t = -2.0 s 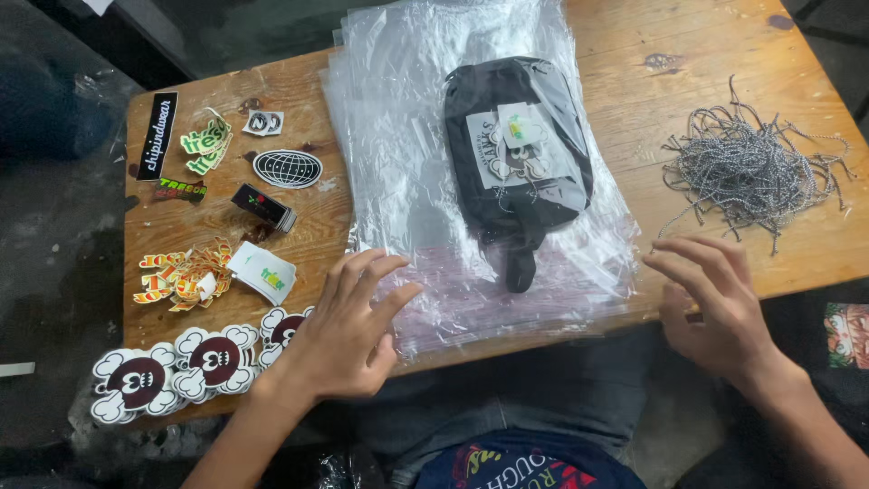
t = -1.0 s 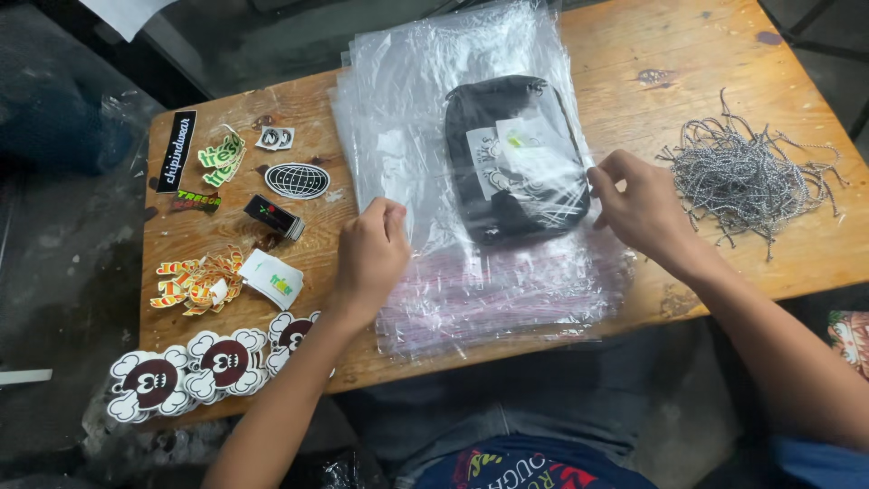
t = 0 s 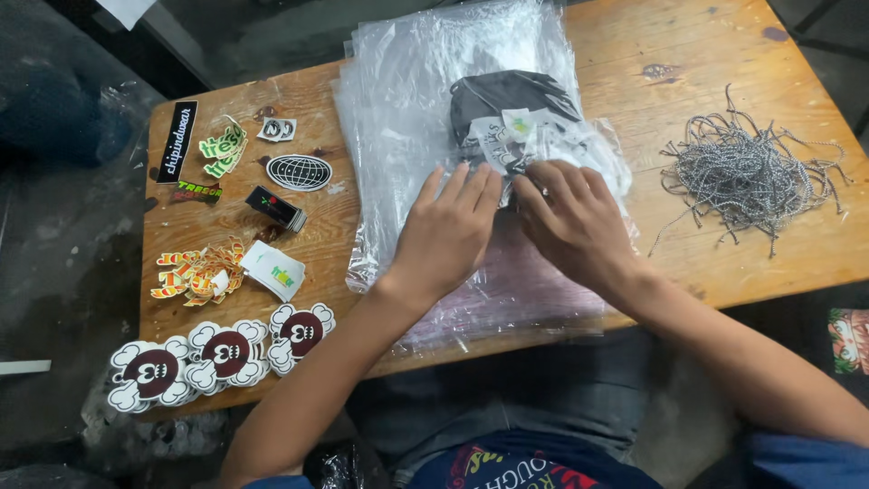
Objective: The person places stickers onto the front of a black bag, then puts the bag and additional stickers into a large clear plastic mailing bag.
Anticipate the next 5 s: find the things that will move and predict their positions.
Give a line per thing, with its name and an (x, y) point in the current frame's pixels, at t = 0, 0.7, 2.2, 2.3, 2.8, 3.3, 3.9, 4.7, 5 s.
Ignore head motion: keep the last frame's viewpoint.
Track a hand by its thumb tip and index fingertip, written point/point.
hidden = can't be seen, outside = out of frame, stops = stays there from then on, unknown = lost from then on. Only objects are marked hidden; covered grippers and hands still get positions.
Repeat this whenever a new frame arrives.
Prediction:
black pouch with white patch: (519, 147) (462, 282) outside outside outside stops
clear plastic mailing bag: (496, 133) (460, 287) outside outside outside stops
black pouch with colorful anime print: hidden hidden hidden hidden hidden hidden (846, 367) (733, 337) (522, 261)
left hand: (484, 217)/(497, 174) (358, 286)/(347, 247) outside outside outside (407, 443)/(417, 432) (652, 419)/(669, 418) (751, 426)/(746, 361) (537, 331)/(549, 309)
right hand: (526, 207)/(512, 178) (569, 280)/(530, 244) outside outside outside (466, 425)/(455, 406) (833, 422)/(863, 412) (817, 476)/(834, 463) (663, 399)/(672, 349)

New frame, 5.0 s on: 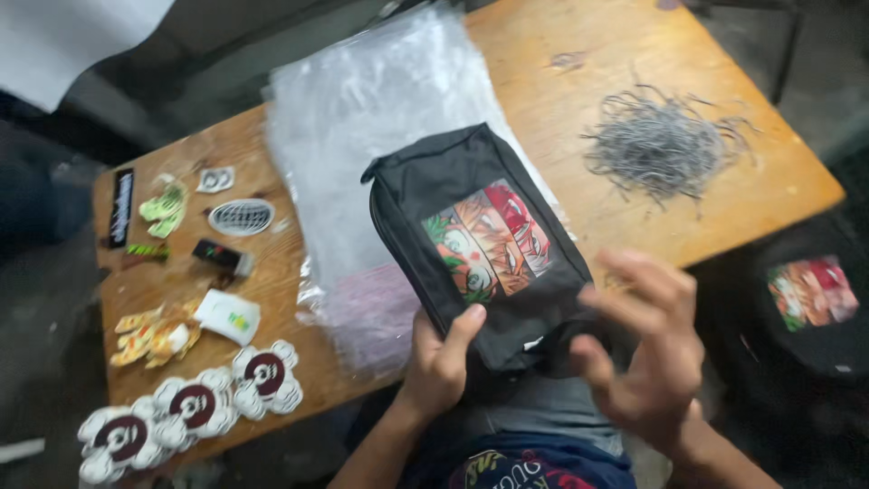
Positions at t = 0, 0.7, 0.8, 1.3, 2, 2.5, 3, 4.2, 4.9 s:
black pouch with colorful anime print: (478, 247) (401, 214) (397, 206) stops
black-and-white string: hidden hidden hidden (644, 77) (470, 196) (325, 297) hidden hidden hidden
skull-and-crossbones tag: (266, 375) (266, 375) (266, 375) (266, 375) (266, 375) (238, 384) (282, 276) (382, 197) (377, 198)
left hand: (478, 305)/(491, 284) (393, 244)/(375, 211) (421, 242)/(415, 211) (467, 242)/(466, 224) (312, 437)/(319, 423) (241, 456)/(254, 442) (274, 300)/(233, 281) (380, 198)/(377, 181) (379, 201)/(379, 187)
right hand: (581, 342)/(587, 296) (620, 105)/(619, 107) (658, 76)/(654, 80) (655, 43)/(659, 55) (255, 345)/(251, 325) (245, 372)/(251, 352) (311, 275)/(320, 266) (399, 187)/(399, 185) (395, 191)/(384, 174)

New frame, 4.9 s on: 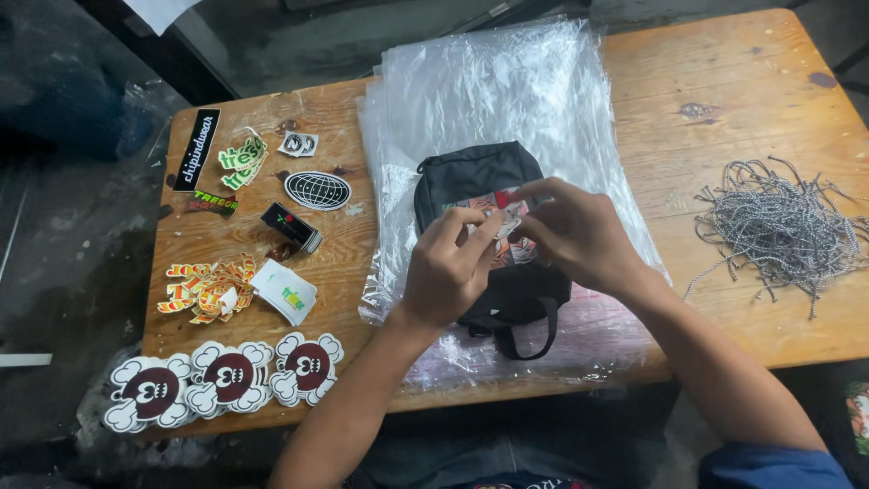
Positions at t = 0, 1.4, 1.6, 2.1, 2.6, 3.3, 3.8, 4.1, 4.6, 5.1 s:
black-and-white string: hidden (516, 270) (515, 271) (513, 272) (518, 237) (547, 279) (512, 315) (508, 315) (524, 312) (542, 300)
skull-and-crossbones tag: (494, 227) (482, 235) (480, 237) (482, 239) (498, 243) (519, 264) (519, 299) stops
left hand: (497, 232)/(504, 218) (495, 229)/(501, 233) (494, 228)/(498, 233) (500, 233)/(500, 222) (503, 239)/(513, 226) (506, 329)/(524, 282) (511, 332)/(501, 332) (518, 339)/(514, 346) (489, 312)/(498, 309) (509, 294)/(514, 294)
right hand: (517, 225)/(509, 204) (518, 211)/(512, 205) (517, 214)/(509, 209) (517, 219)/(510, 204) (534, 226)/(526, 225) (576, 301)/(564, 293) (530, 342)/(525, 334) (529, 337)/(526, 335) (581, 326)/(553, 309) (572, 293)/(555, 288)

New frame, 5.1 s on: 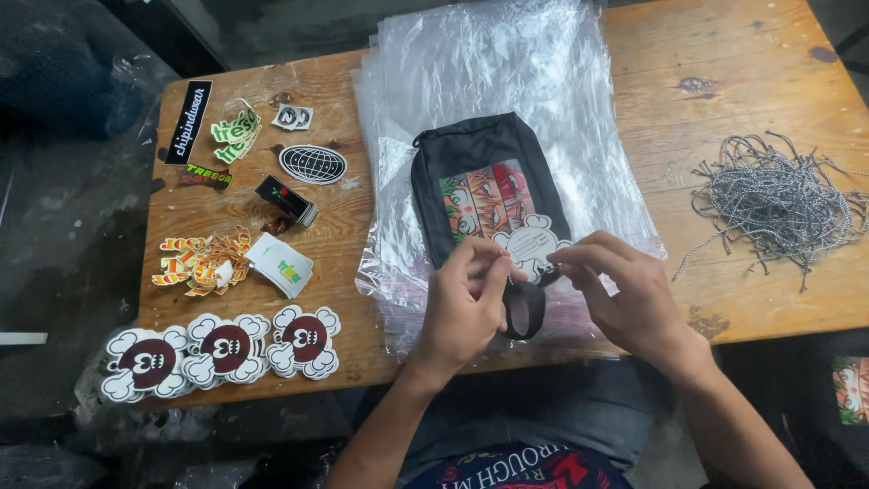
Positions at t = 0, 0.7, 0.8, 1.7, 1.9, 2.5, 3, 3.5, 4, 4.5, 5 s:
black-and-white string: (536, 269) (529, 273) (525, 272) (520, 273) (522, 275) (522, 275) (521, 280) (531, 277) (531, 280) (530, 287) (525, 284)
left hand: (504, 262)/(509, 262) (518, 275)/(520, 269) (516, 272)/(509, 263) (515, 273)/(496, 268) (520, 278)/(501, 272) (514, 281)/(519, 269) (507, 273)/(517, 260) (528, 280)/(543, 266) (512, 288)/(515, 286) (528, 291)/(536, 288) (517, 294)/(524, 291)
right hand: (567, 263)/(550, 257) (532, 270)/(527, 260) (528, 273)/(523, 263) (528, 282)/(518, 269) (525, 284)/(520, 276) (535, 281)/(531, 285) (520, 284)/(531, 280) (526, 281)/(532, 278) (545, 279)/(536, 281) (534, 290)/(528, 296) (528, 284)/(523, 275)

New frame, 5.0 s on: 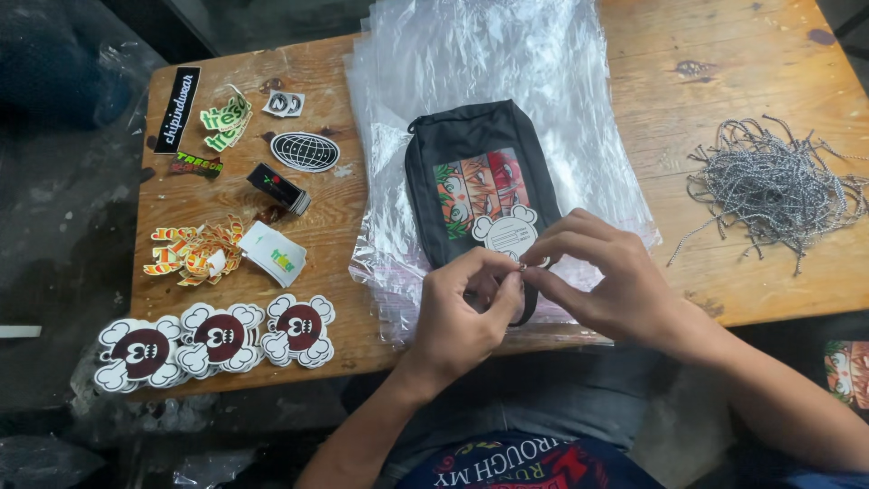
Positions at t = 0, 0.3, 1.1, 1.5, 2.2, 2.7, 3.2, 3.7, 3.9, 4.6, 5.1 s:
black pouch with colorful anime print: (482, 187) (482, 187) (482, 187) (482, 187) (482, 187) (482, 187) (482, 187) (482, 187) (470, 190) (561, 180) (622, 270)
black-and-white string: (523, 268) (520, 267) (521, 267) (522, 265) (525, 265) (506, 262) (482, 263) stops
skull-and-crossbones tag: (508, 238) (508, 238) (508, 238) (508, 238) (508, 238) (507, 237) (483, 233) (469, 231) (548, 154) stops
left hand: (515, 277)/(522, 274) (518, 275)/(521, 272) (513, 269)/(522, 275) (515, 268)/(521, 272) (510, 259)/(512, 259) (489, 258)/(490, 258) (473, 266)/(473, 264) (432, 237)/(423, 223) (438, 216)/(404, 205) (547, 208)/(522, 178) (470, 241)/(461, 214)
right hand: (526, 267)/(521, 259) (523, 275)/(521, 274) (525, 269)/(520, 268) (525, 271)/(523, 266) (539, 253)/(535, 258) (555, 267)/(514, 240) (517, 250)/(494, 241) (473, 203)/(452, 184) (506, 195)/(550, 181) (641, 254)/(620, 229) (672, 318)/(670, 273)

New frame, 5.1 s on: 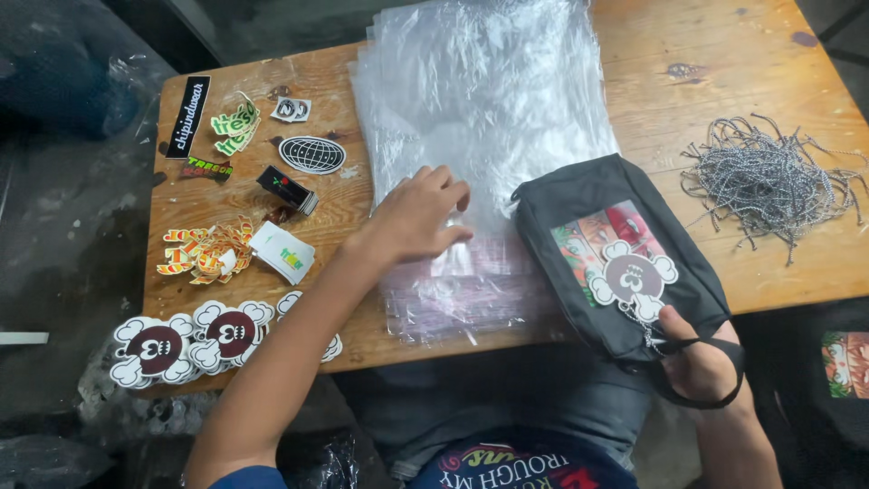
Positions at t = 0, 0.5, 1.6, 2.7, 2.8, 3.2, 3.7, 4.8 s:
black pouch with colorful anime print: (618, 261) (649, 297) (535, 104) (528, 128) stops
clear plastic mailing bag: (492, 160) (487, 157) (510, 133) (498, 156) stops
left hand: (471, 235)/(462, 210) (482, 182)/(472, 189) (513, 200)/(534, 203) (437, 285)/(419, 270) (454, 308)/(414, 268) (506, 205)/(501, 160) (492, 221)/(486, 161) (376, 363)/(394, 346)
right hand: (666, 304)/(664, 262) (738, 339)/(727, 288) (586, 158)/(570, 164) (595, 270)/(597, 223) (596, 304)/(601, 262) (603, 163)/(602, 143) (537, 199)/(540, 140) (296, 266)/(297, 265)

